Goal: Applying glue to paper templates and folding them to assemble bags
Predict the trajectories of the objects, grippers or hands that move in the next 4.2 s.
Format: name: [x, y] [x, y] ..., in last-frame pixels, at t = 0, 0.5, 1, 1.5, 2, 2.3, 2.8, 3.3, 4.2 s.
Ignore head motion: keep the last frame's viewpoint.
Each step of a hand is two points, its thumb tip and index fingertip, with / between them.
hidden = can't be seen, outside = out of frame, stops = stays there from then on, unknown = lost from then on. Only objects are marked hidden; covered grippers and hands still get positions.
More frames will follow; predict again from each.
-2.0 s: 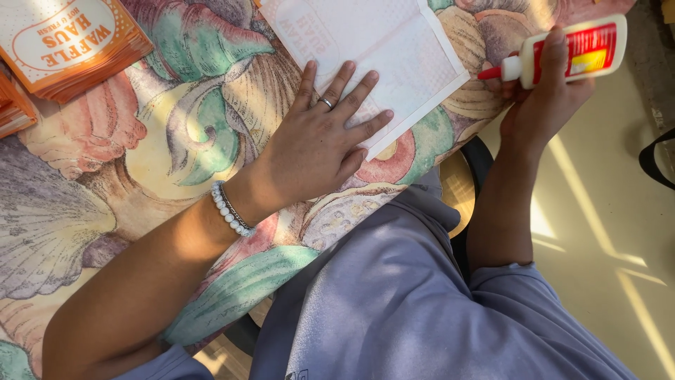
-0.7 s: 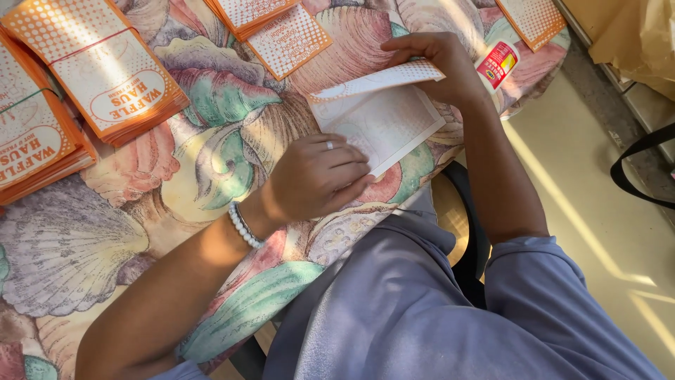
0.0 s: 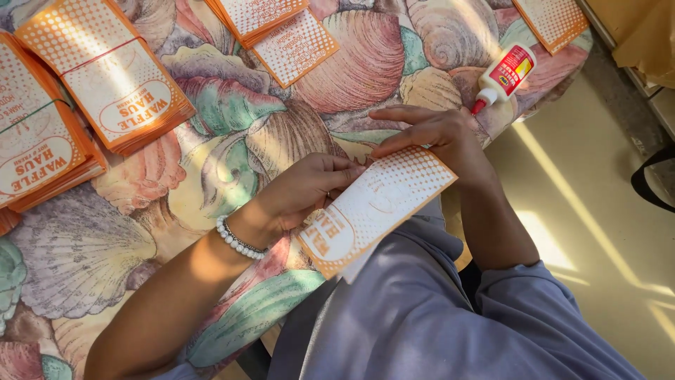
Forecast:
orange and white Waffle Haus paper bag template: [374, 209] [379, 213] [392, 202] [377, 148] [376, 153] [373, 160] [372, 159] [339, 152] [363, 113]
left hand: [366, 171]/[373, 184] [369, 177]/[374, 176] [361, 172]/[368, 153] [345, 147]/[339, 148] [352, 144]/[349, 131] [345, 140]/[344, 132] [344, 137]/[342, 129] [323, 128]/[321, 119] [308, 107]/[299, 93]
right hand: [385, 170]/[379, 154] [386, 172]/[379, 160] [421, 127]/[425, 64] [397, 131]/[434, 49] [402, 124]/[483, 51] [414, 119]/[508, 45] [418, 116]/[495, 40] [351, 110]/[388, 14] [404, 138]/[439, 51]

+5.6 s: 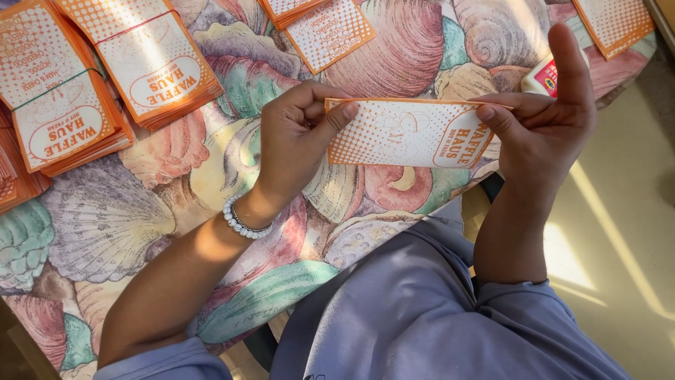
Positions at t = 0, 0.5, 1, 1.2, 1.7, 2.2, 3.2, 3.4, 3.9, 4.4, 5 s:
orange and white Waffle Haus paper bag template: [409, 133] [409, 124] [408, 128] [408, 129] [407, 127] [411, 126] [404, 93] [404, 91] [395, 95] [397, 118] [435, 150]
left hand: [355, 108]/[348, 106] [356, 110]/[349, 110] [355, 110]/[349, 110] [355, 110]/[348, 110] [353, 110]/[349, 109] [354, 111]/[348, 107] [373, 159]/[377, 120] [373, 162]/[377, 124] [361, 171]/[376, 159] [355, 152]/[362, 134] [391, 217]/[407, 192]
right hand: [481, 104]/[562, 39] [471, 99]/[540, 35] [471, 97]/[543, 32] [470, 98]/[538, 34] [470, 101]/[538, 36] [471, 103]/[551, 41] [444, 78]/[443, 55] [415, 104]/[396, 90] [482, 69]/[466, 58] [387, 168]/[368, 158] [437, 202]/[482, 159]

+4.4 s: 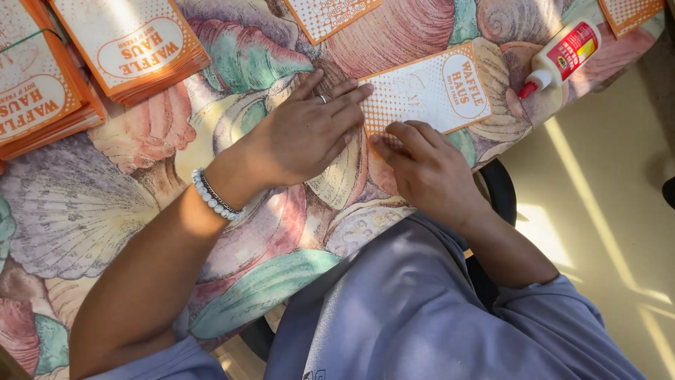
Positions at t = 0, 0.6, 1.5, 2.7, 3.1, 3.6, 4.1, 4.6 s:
orange and white Waffle Haus paper bag template: [424, 95] [447, 132] outside [615, 4] stops
orange and white Waffle Haus paper bag template: [332, 14] [332, 14] [332, 14] [332, 14] [326, 2] [390, 37] [374, 34] [364, 41]
left hand: [358, 134]/[364, 114] [396, 203]/[412, 177] [362, 126]/[371, 89] [326, 75]/[314, 36] [314, 66]/[310, 13] [364, 110]/[370, 69] [351, 101]/[362, 68] [322, 55]/[335, 50]
right hand: [391, 152]/[372, 140] [441, 188]/[489, 142] outside outside [342, 81]/[331, 17] [428, 98]/[463, 52] [417, 88]/[429, 49] [389, 137]/[379, 72]

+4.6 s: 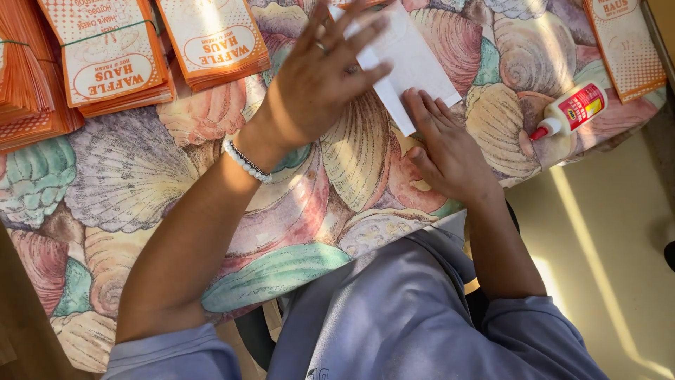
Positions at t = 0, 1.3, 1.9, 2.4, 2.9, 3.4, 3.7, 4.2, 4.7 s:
white glue bottle with red label: [575, 110] outside [466, 151] [458, 151] [494, 134] [497, 138] [461, 153] [483, 144] [475, 149]
orange and white Waffle Haus paper bag template: [403, 63] [426, 86] [421, 86] [419, 88] stops
left hand: [365, 71]/[376, 69] [412, 135]/[433, 113] [391, 156]/[429, 128] stops
right hand: [411, 148]/[409, 93] outside [436, 150]/[478, 144] [425, 150]/[445, 139] [466, 128]/[512, 127] [472, 127]/[512, 136] [438, 144]/[498, 133] [463, 133]/[493, 133] [454, 140]/[489, 140]

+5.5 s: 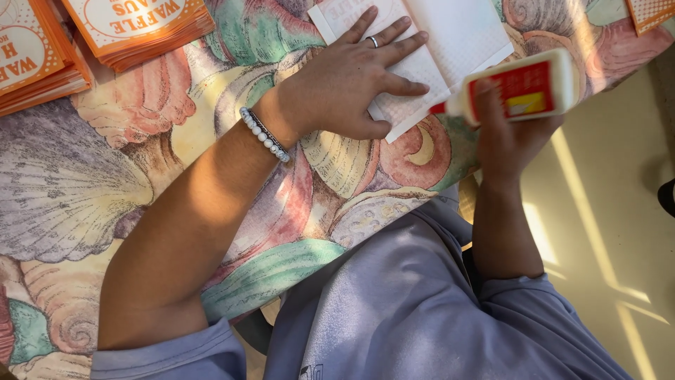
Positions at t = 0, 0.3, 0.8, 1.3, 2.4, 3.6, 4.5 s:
white glue bottle with red label: [517, 90] [520, 87] [604, 92] [609, 113] [461, 159] [517, 140] [528, 137]
orange and white Waffle Haus paper bag template: [415, 46] [415, 44] [394, 89] [419, 71] [412, 71] stops
left hand: [385, 131]/[428, 91] [388, 130]/[428, 92] [409, 147]/[432, 120] [434, 128]/[467, 74] [389, 158]/[415, 115] stops
right hand: [486, 81]/[520, 82] [501, 71]/[524, 73] [624, 81]/[582, 79] [613, 105]/[585, 103] [426, 146]/[445, 137] [483, 122]/[517, 111] [500, 120]/[538, 131]

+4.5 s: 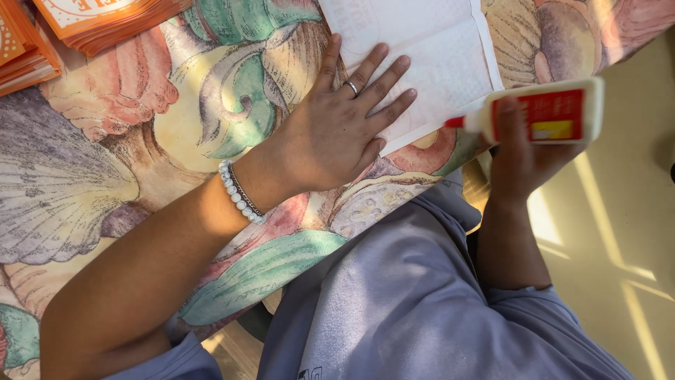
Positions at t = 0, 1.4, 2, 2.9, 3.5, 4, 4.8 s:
white glue bottle with red label: [540, 114] [626, 69] [611, 16] outside stops
orange and white Waffle Haus paper bag template: [413, 51] [411, 47] [409, 50] [453, 107] [419, 191] [445, 113] [436, 124]
left hand: [386, 141]/[417, 93] [386, 141]/[415, 94] [393, 155]/[419, 119] [371, 59]/[351, 81] [404, 151]/[399, 151] [392, 93]/[376, 104] [414, 81]/[410, 73]
right hand: [510, 97]/[552, 107] [604, 50]/[605, 61] [555, 14]/outside [508, 56]/[487, 18] [462, 117]/[454, 102] [611, 153]/outside [472, 95]/outside

